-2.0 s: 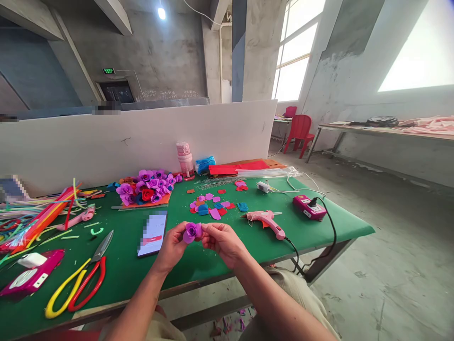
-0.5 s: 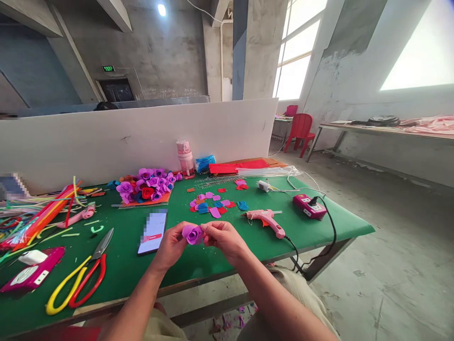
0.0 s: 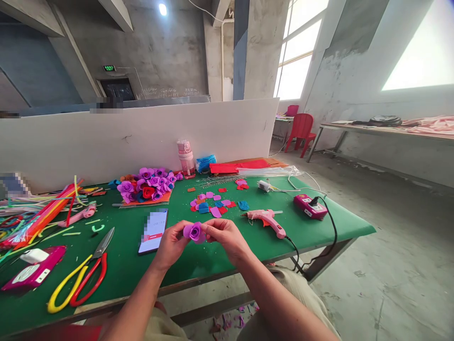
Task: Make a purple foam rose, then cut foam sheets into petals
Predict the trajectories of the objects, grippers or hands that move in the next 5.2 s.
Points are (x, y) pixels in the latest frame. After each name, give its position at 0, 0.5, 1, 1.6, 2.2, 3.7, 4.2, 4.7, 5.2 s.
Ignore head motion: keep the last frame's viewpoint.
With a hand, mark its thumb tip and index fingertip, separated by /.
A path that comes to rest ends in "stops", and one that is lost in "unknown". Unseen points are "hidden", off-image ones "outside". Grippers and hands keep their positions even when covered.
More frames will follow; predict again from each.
purple foam rose: (195, 232) (196, 234) (195, 231) (191, 227) (192, 226) (196, 228) (194, 228) (196, 225) (190, 246)
scissors with red and yellow handles: (89, 263) (89, 263) (89, 263) (89, 263) (89, 263) (89, 263) (89, 263) (89, 263) (74, 282)
left hand: (198, 232)/(199, 232) (199, 234)/(199, 235) (198, 232)/(200, 231) (197, 228)/(195, 226) (194, 229)/(192, 229) (195, 230)/(194, 231) (198, 230)/(194, 230) (202, 229)/(197, 232) (95, 270)/(99, 266)
right hand: (200, 227)/(201, 232) (203, 221)/(203, 229) (207, 216)/(204, 230) (206, 217)/(203, 226) (208, 218)/(207, 224) (201, 226)/(202, 232) (206, 220)/(205, 226) (193, 233)/(191, 230) (185, 258)/(186, 253)

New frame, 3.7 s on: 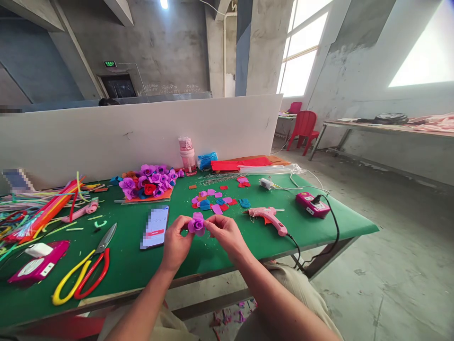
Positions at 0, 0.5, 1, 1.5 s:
purple foam rose: (197, 224) (196, 225) (197, 221) (192, 242)
scissors with red and yellow handles: (92, 258) (92, 258) (92, 258) (79, 274)
left hand: (196, 226)/(196, 227) (199, 227)/(196, 226) (204, 226)/(198, 229) (98, 265)/(102, 261)
right hand: (203, 222)/(204, 229) (208, 217)/(206, 222) (195, 229)/(193, 226) (187, 253)/(188, 249)

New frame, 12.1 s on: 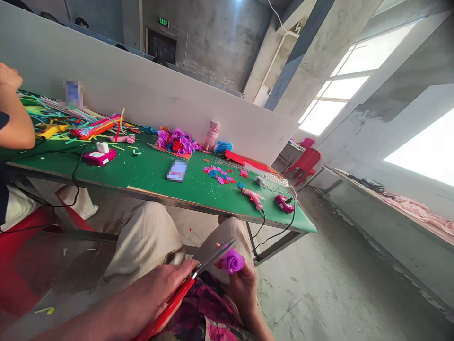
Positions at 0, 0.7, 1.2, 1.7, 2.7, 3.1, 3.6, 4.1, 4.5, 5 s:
purple foam rose: (233, 260) (234, 258) (231, 255) (223, 234) (218, 157) (218, 161) (214, 166) stops
scissors with red and yellow handles: hidden hidden hidden (160, 212) (132, 172) stops
right hand: (225, 258)/(217, 265) (229, 258)/(219, 264) (228, 256)/(216, 250) (220, 240)/(216, 242) (212, 161)/(209, 167) (215, 167)/(211, 171) (210, 171)/(207, 173) (219, 164)/(215, 168) (218, 166)/(216, 171) (217, 167)/(216, 172)

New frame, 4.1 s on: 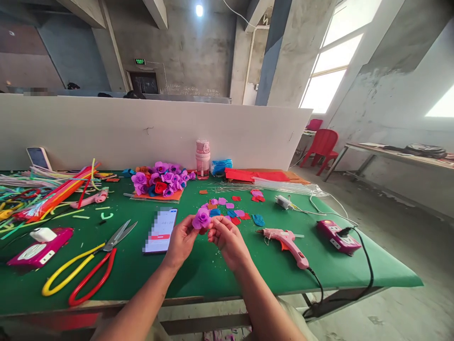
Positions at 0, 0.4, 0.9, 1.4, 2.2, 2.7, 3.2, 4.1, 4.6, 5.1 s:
purple foam rose: (202, 219) (203, 222) (205, 223) (206, 222) (206, 226) (201, 228) (204, 230) (201, 230) (200, 222) (205, 229)
left hand: (204, 223)/(205, 221) (203, 225)/(205, 223) (206, 227)/(208, 225) (206, 227)/(207, 226) (208, 229)/(204, 228) (206, 230)/(200, 229) (208, 230)/(203, 230) (207, 230)/(201, 229) (211, 231)/(207, 229) (204, 231)/(202, 232)
right hand: (214, 219)/(211, 223) (212, 225)/(213, 230) (212, 227)/(212, 231) (215, 225)/(214, 231) (217, 224)/(215, 231) (210, 231)/(210, 235) (209, 232)/(213, 240) (218, 226)/(219, 232) (214, 226)/(213, 227) (214, 232)/(211, 236)

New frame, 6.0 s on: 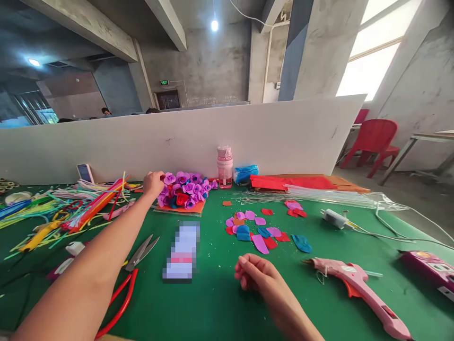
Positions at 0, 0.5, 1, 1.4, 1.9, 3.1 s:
left hand: (169, 176)/(168, 174) (170, 203)/(173, 200) outside (270, 294)/(269, 306) (234, 228)/(240, 223) (274, 329)/(286, 316)
right hand: (239, 256)/(238, 273) (246, 258)/(243, 274) (311, 227)/(303, 233) (299, 233)/(299, 232) (281, 248)/(266, 251) (424, 288)/(402, 303)

